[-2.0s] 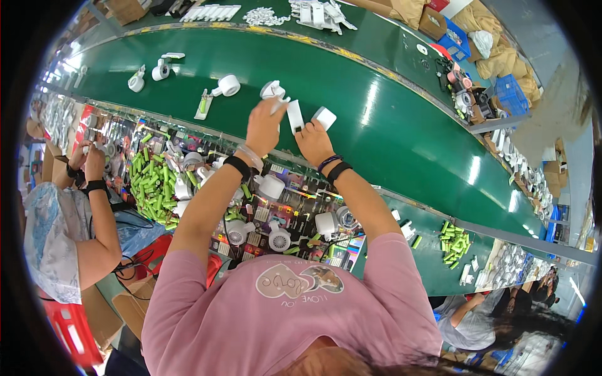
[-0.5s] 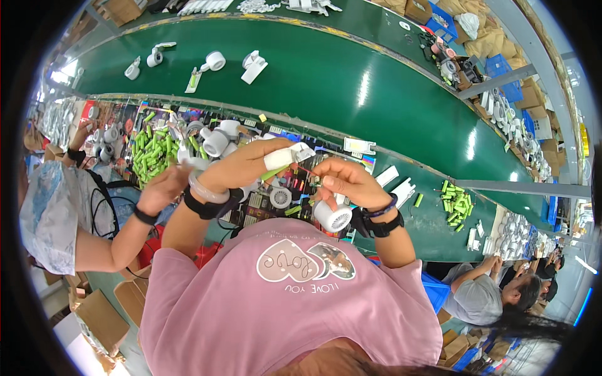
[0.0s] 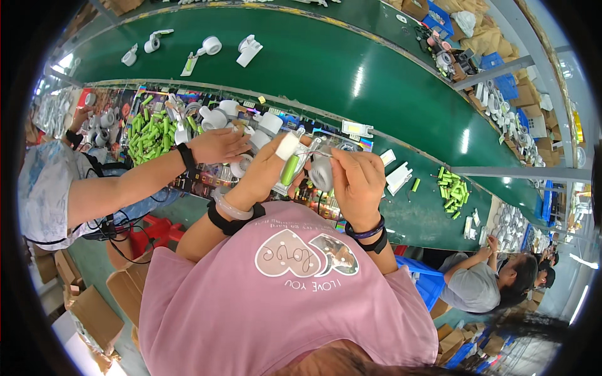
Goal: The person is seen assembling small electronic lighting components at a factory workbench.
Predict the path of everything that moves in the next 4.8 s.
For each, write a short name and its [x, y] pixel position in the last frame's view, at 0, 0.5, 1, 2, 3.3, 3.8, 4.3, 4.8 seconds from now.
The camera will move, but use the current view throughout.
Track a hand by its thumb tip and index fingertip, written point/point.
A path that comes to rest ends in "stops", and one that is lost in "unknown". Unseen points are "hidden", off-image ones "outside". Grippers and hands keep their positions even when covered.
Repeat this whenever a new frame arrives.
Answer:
white fan head with wired handle casing and green battery: [305, 164] [288, 203] [259, 203] [263, 203] [254, 100] [329, 81] [335, 63] [335, 63]
left hand: [292, 141]/[309, 143] [312, 159]/[321, 154] [313, 179]/[320, 150] [316, 191]/[324, 157] [304, 165]/[314, 146] [277, 186]/[281, 175] [261, 161]/[268, 141] [271, 153]/[272, 147]
right hand: [335, 161]/[338, 151] [332, 169]/[338, 163] [324, 178]/[330, 174] [319, 182]/[325, 178] [311, 167]/[319, 158] [338, 81]/[340, 73] [329, 185]/[331, 180] [328, 208]/[331, 202]

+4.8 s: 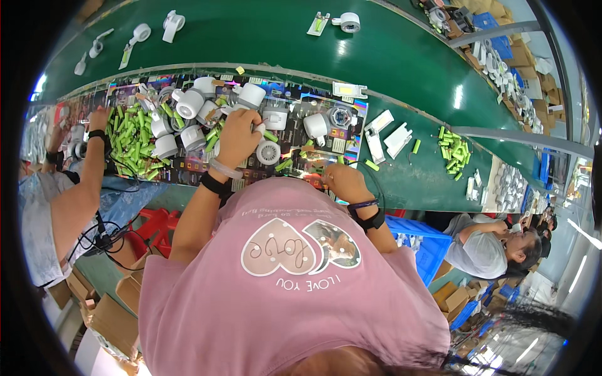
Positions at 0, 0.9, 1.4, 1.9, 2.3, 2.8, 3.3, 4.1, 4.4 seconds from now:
white fan head with dangling green battery: [274, 119] [271, 105] [299, 124] [320, 125] [322, 134] [312, 137] [311, 134] [295, 143] [298, 141]
white fan head with dangling green battery: [227, 149] [227, 149] [227, 149] hidden hidden hidden [262, 157] [300, 197] [297, 197]
left hand: [256, 127]/[257, 121] [244, 106]/[276, 108] [288, 146]/[295, 127] [237, 153]/[245, 131] [241, 148]/[243, 139] [238, 153]/[245, 140] [255, 131]/[270, 122] [291, 167]/[291, 134] [282, 165]/[283, 152]
right hand: [325, 177]/[327, 171] [337, 161]/[341, 159] [301, 131]/[286, 138] [331, 135]/[317, 134] [337, 151]/[321, 145] [324, 158]/[310, 151] [321, 147]/[310, 142] [305, 162]/[293, 162] [303, 163]/[289, 163]

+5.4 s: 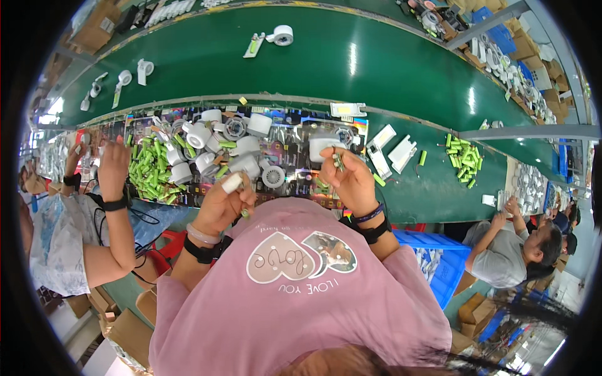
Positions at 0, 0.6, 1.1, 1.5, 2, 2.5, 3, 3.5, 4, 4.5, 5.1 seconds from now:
white fan head with dangling green battery: [325, 148] [322, 152] [317, 163] [335, 166] [489, 271] [475, 290] [419, 338] [413, 340] [402, 340] [398, 334] [407, 323]
white fan head with dangling green battery: [245, 167] [243, 151] [238, 159] [227, 158] [100, 226] [114, 270] [196, 333] [207, 349] [204, 346] [192, 328] [219, 358]
left hand: [235, 176]/[246, 185] [234, 170]/[255, 163] [227, 165]/[267, 158] [222, 181]/[245, 177] [115, 323]/[141, 328] [124, 333]/[149, 338] [134, 349]/[157, 355] [122, 346]/[143, 356] [184, 160]/[179, 148] [199, 140]/[206, 133] [187, 204]/[195, 196]
right hand: [345, 157]/[322, 154] [341, 173]/[321, 161] [339, 190]/[323, 177] [357, 216]/[341, 197] [419, 336]/[421, 340] [435, 319]/[431, 330] [446, 326]/[435, 341] [454, 337]/[439, 353] [452, 355]/[435, 361] [444, 333]/[427, 335] [452, 325]/[437, 328]

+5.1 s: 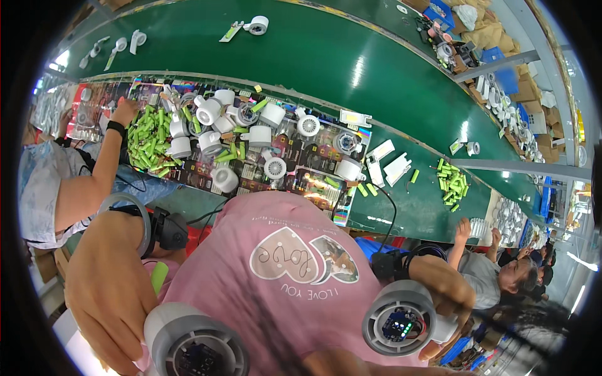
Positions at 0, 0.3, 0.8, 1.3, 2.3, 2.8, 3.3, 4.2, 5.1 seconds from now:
white fan head with dangling green battery: [399, 319] [402, 317] [402, 315] [384, 253] [321, 179] [303, 185] hidden hidden hidden
white fan head with dangling green battery: [196, 346] [196, 348] [201, 346] [217, 223] [285, 93] [295, 104] [305, 114] [304, 139] [296, 154]
left hand: [184, 179]/[194, 172] [169, 234]/[186, 232] [108, 343]/[145, 365] [124, 288]/[179, 295] [273, 91]/[309, 95] [275, 100]/[319, 116] [311, 173]/[325, 134] [304, 170]/[314, 118] [292, 176]/[304, 123]
right hand: [441, 322]/[427, 325] [441, 319]/[429, 321] [439, 314]/[428, 315] [418, 302]/[405, 303] [332, 208]/[319, 202] [314, 190]/[319, 187] [313, 157]/[301, 151] [314, 205]/[310, 195] [309, 214]/[306, 201]

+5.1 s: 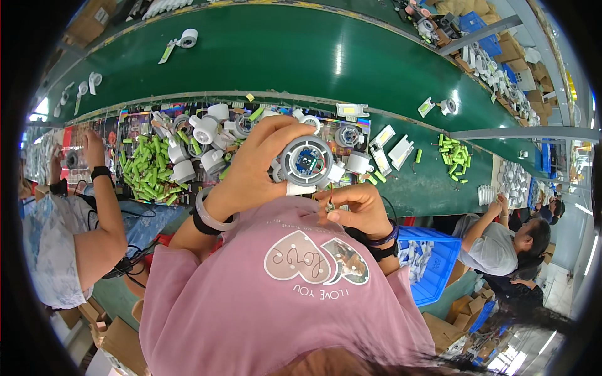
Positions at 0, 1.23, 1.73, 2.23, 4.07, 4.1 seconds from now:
white fan head with dangling green battery: hidden [353, 172] hidden hidden [332, 185] [331, 185]
white fan head with dangling green battery: [307, 161] [307, 159] [386, 177] stops
left hand: [308, 183]/[312, 130] [316, 184]/[330, 131] [321, 182]/[324, 155] [329, 179]/[338, 159] [334, 180]/[337, 174] [334, 181]/[336, 174]
right hand: [329, 215]/[323, 204] [342, 221]/[338, 208] [393, 192]/[391, 186] [406, 186]/[402, 181] [386, 193]/[380, 191] [385, 194]/[378, 192]

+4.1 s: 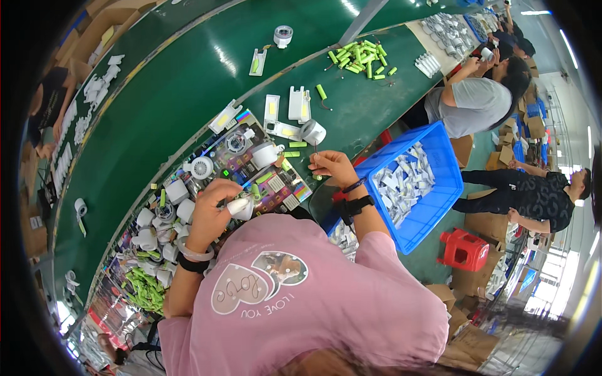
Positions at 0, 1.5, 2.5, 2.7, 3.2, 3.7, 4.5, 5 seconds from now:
white fan head with dangling green battery: [242, 209] hidden [269, 156] [272, 136] [277, 127] [274, 132] [283, 121] [283, 121]
white fan head with dangling green battery: hidden hidden [206, 267] [212, 270] [209, 272] [200, 274] [181, 220] [174, 214]
left hand: [241, 203]/[240, 195] [258, 205]/[266, 191] [193, 270]/[180, 251] [212, 284]/[202, 267] [214, 280]/[199, 266] [204, 280]/[191, 267] [144, 217]/[182, 202] [143, 220]/[170, 198]
right hand: [317, 156]/[312, 158] [269, 204]/[265, 201] [288, 159]/[286, 159] [294, 133]/[291, 135] [297, 118]/[292, 120] [292, 131]/[289, 132] [217, 225]/[204, 211] [222, 210]/[214, 214]

